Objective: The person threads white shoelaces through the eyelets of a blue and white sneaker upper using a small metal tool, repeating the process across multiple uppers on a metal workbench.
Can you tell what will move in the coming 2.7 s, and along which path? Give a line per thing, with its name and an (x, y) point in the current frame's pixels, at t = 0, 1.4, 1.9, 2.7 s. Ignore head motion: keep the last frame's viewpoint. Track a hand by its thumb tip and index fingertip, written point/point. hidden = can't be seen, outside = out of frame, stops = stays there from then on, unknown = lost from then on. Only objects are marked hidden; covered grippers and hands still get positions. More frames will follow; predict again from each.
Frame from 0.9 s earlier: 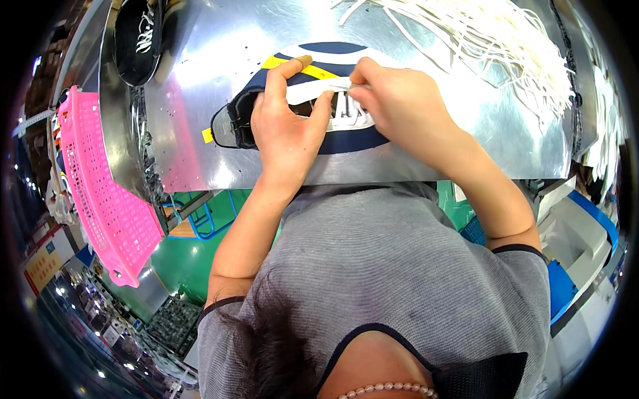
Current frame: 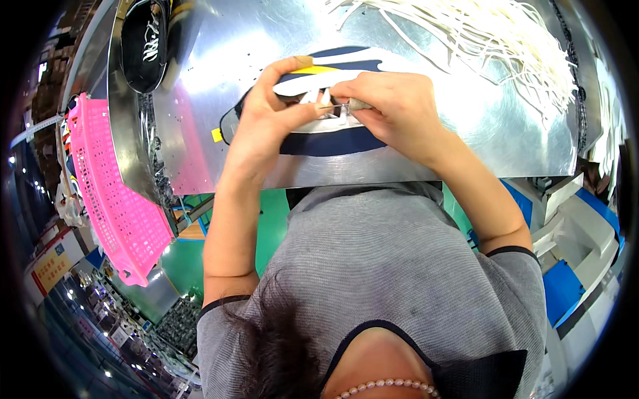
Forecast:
navy and white sneaker upper: (324, 102) (317, 96) (316, 96) (328, 118)
small metal lacing hook tool: (355, 104) (361, 93) (370, 123) (385, 60)
white shoelace: (337, 110) (330, 95) (339, 88) (356, 117)
left hand: (327, 105)/(309, 65) (335, 117)/(317, 104) (340, 125)/(321, 112) (338, 163)/(323, 128)
right hand: (350, 105)/(339, 94) (338, 101)/(344, 95) (358, 126)/(368, 124) (368, 66)/(373, 53)

